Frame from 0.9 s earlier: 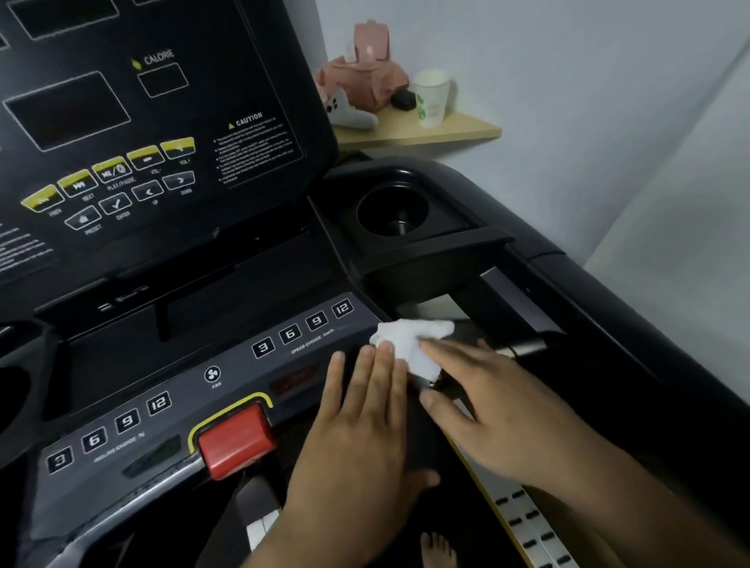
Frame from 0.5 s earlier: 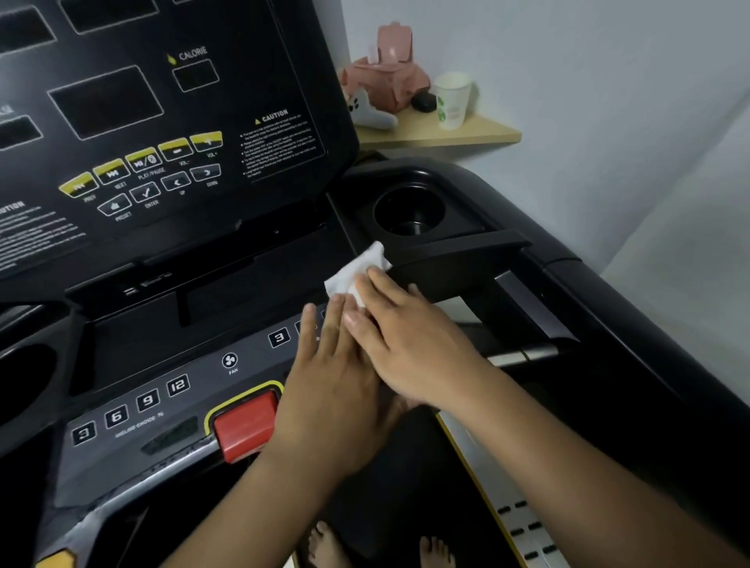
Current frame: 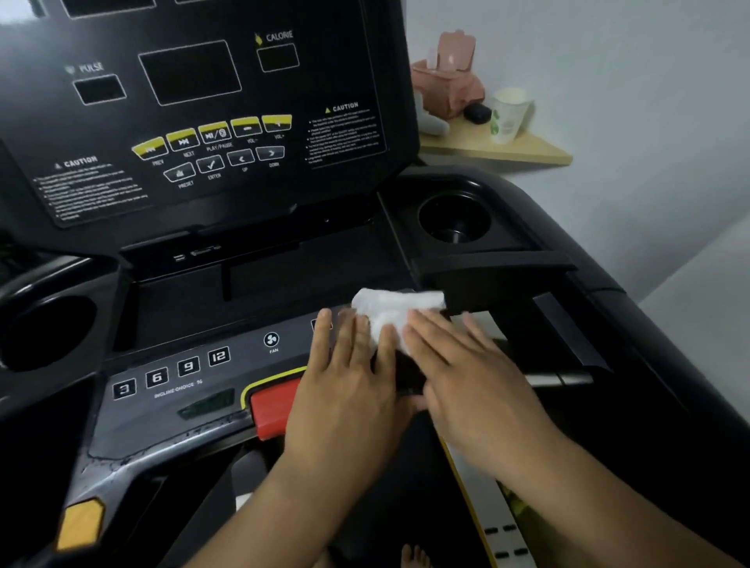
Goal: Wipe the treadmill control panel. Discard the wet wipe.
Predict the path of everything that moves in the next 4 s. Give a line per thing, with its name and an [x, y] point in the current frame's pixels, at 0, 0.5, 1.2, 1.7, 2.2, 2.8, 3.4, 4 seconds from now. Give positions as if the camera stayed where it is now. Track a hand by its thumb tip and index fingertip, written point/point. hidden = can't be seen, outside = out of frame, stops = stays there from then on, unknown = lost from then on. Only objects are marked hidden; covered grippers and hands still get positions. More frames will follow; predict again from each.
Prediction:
white wet wipe: [395, 310] [228, 342] [76, 454] [420, 287] [379, 345] [274, 481] hidden hidden
left hand: [422, 393]/[374, 325] [265, 411]/[211, 378] [94, 543]/[115, 494] [433, 365]/[422, 299] [361, 393]/[358, 402] [248, 478]/[236, 468] unknown
right hand: [419, 383]/[404, 325] [255, 408]/[230, 342] [122, 538]/[106, 473] [432, 349]/[421, 298] [400, 429]/[381, 383] [317, 452]/[297, 437] unknown

